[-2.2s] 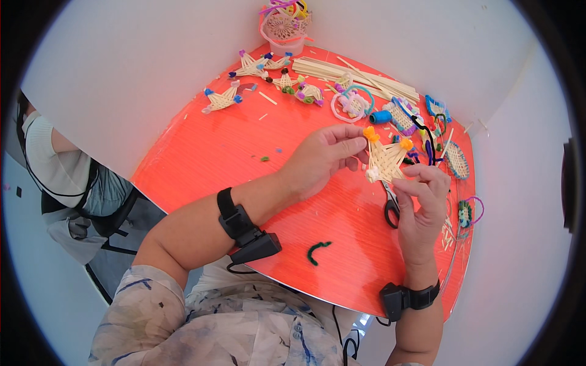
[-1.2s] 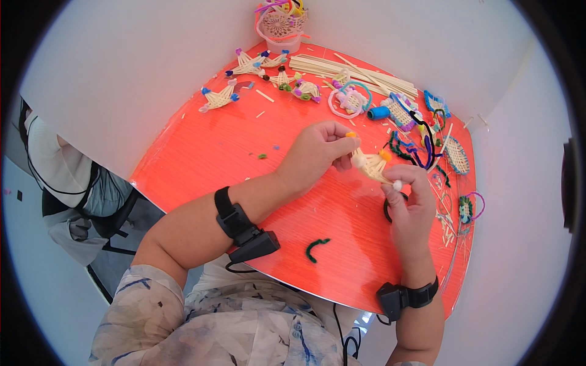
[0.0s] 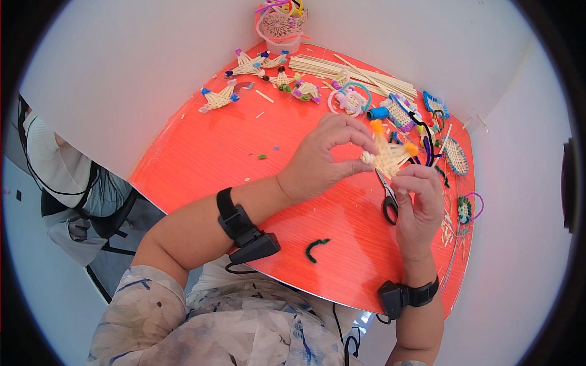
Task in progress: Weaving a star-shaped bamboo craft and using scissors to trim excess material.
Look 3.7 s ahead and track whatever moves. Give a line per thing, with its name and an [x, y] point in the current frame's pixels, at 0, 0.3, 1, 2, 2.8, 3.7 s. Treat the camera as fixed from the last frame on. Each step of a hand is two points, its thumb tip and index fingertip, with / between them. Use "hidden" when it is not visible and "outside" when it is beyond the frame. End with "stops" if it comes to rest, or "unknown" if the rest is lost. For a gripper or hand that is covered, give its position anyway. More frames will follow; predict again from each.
woven bamboo star: [390, 156] [377, 175] [374, 187] [374, 170] [381, 184] [372, 203]
white pipe cleaner: [403, 191] [407, 162] [392, 172] [378, 137] hidden hidden
left hand: [367, 169]/[370, 150] [367, 161]/[363, 163] [373, 184]/[374, 173] [364, 145]/[372, 159] [369, 156]/[375, 143] [376, 186]/[380, 175]
right hand: [398, 184]/[400, 179] [408, 172]/[412, 154] [399, 177]/[400, 164] [402, 173]/[393, 170] [397, 180]/[395, 176] [387, 187]/[385, 180]

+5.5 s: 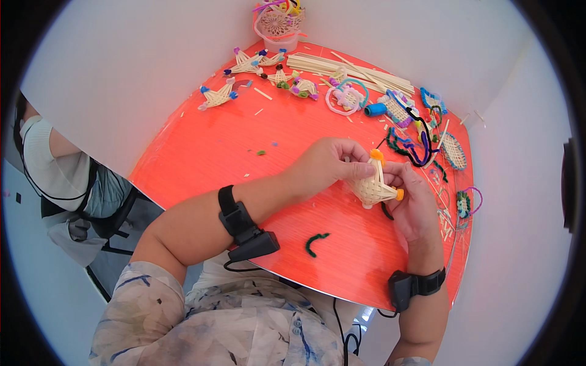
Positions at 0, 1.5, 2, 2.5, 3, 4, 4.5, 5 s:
woven bamboo star: [372, 186] [388, 160] [387, 158] [383, 148] [380, 145] [379, 174] [378, 179] [373, 190]
white pipe cleaner: hidden [357, 158] [354, 143] [357, 125] [355, 121] [372, 136] [382, 144] [375, 147]
left hand: [372, 170]/[367, 169] [354, 130]/[371, 146] [361, 147]/[367, 148] [353, 133]/[364, 140] [351, 128]/[365, 141] [371, 164]/[371, 157] [373, 159]/[370, 135] [378, 187]/[379, 171]
right hand: [408, 164]/[384, 167] [421, 160]/[409, 161] [419, 161]/[406, 161] [415, 163]/[405, 157] [410, 164]/[401, 156] [408, 167]/[402, 160] [402, 174]/[400, 159] [388, 186]/[389, 169]

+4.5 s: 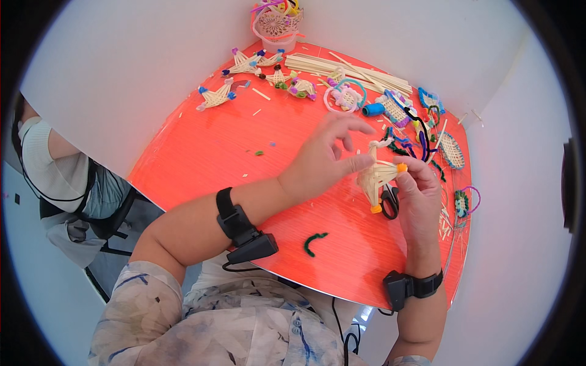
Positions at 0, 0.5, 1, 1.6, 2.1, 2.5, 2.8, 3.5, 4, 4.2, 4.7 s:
woven bamboo star: [375, 178] [371, 189] [363, 209] [362, 211] [363, 214] [362, 213] [361, 211] [358, 216] [367, 175] [367, 171] [373, 160]
white pipe cleaner: [380, 144] [372, 147] hidden hidden hidden hidden hidden hidden hidden hidden [359, 130]
left hand: [371, 159]/[368, 135] [376, 186]/[377, 171] [369, 197]/[367, 197] [369, 204]/[364, 202] [368, 205]/[366, 205] [369, 205]/[368, 203] [365, 201]/[364, 200] [366, 206]/[364, 205] [368, 168]/[367, 169] [364, 160]/[362, 160] [352, 135]/[349, 128]
right hand: [400, 173]/[398, 159] [386, 185]/[387, 168] [375, 195]/[375, 179] [380, 194]/[378, 182] [379, 198]/[379, 190] [378, 198]/[377, 191] [377, 197]/[375, 188] [376, 201]/[376, 189] [392, 169]/[388, 156] [376, 178]/[379, 160] [388, 172]/[382, 166]

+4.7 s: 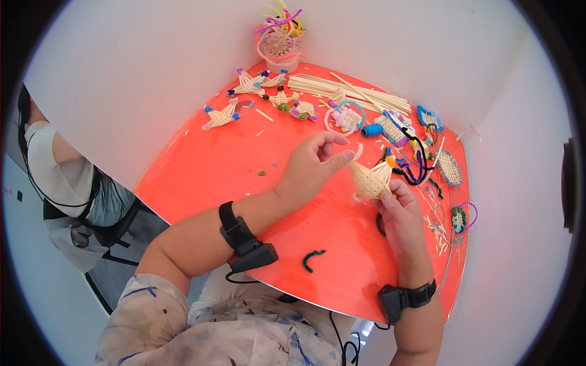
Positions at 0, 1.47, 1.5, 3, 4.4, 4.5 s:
woven bamboo star: [371, 180] [367, 183] [367, 183] [361, 188] [356, 225] [354, 225]
white pipe cleaner: [357, 152] [356, 152] [356, 151] [366, 162] [379, 197] [378, 201]
left hand: [350, 156]/[348, 149] [361, 183]/[367, 176] [361, 183]/[367, 177] [360, 173]/[361, 171] [370, 196]/[372, 208] [371, 201]/[372, 209]
right hand: [384, 192]/[379, 185] [390, 188]/[386, 182] [388, 189]/[384, 184] [391, 195]/[386, 184] [390, 198]/[390, 193] [391, 197]/[386, 196]

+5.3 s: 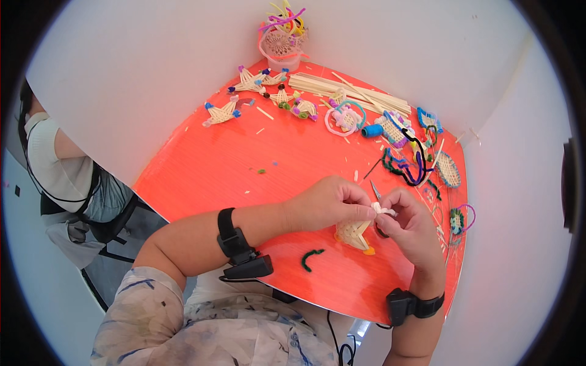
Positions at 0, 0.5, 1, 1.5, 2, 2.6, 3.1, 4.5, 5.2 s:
woven bamboo star: [353, 232] [355, 221] [352, 230] [350, 233] [361, 220] [357, 227] [363, 217] [353, 241] [354, 223]
white pipe cleaner: [382, 210] [372, 192] [374, 203] [373, 201] [379, 202] [380, 201] [377, 194] [390, 193] [382, 194]
left hand: [371, 216]/[367, 221] [368, 193]/[369, 203] [368, 207]/[369, 215] [368, 203]/[368, 216] [368, 213]/[365, 211] [370, 197]/[375, 206] [370, 204]/[371, 205] [370, 235]/[368, 238] [369, 196]/[372, 205]
right hand: [377, 217]/[381, 211] [386, 202]/[386, 203] [376, 211]/[381, 206] [387, 208]/[387, 205] [383, 201]/[382, 202] [384, 214]/[389, 207] [385, 203]/[385, 200] [396, 193]/[399, 188] [397, 196]/[402, 191]

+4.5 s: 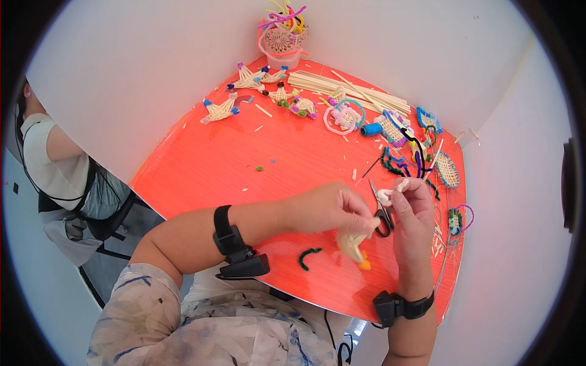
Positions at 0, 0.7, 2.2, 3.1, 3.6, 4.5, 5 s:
woven bamboo star: [352, 241] [353, 222] [346, 210] [337, 212] [344, 210] [349, 228] [352, 231]
white pipe cleaner: [389, 193] [382, 194] [372, 189] [382, 188] [375, 203] [338, 245] [338, 245]
left hand: [368, 235]/[366, 238] [368, 195]/[371, 205] [360, 188]/[359, 199] [352, 186]/[357, 198] [360, 188]/[360, 196] [367, 209]/[365, 211] [361, 217]/[360, 216]
right hand: [395, 193]/[398, 188] [396, 196]/[401, 191] [390, 200]/[394, 200] [412, 186]/[415, 184] [406, 193]/[406, 187] [377, 201]/[377, 205] [377, 202]/[375, 203]

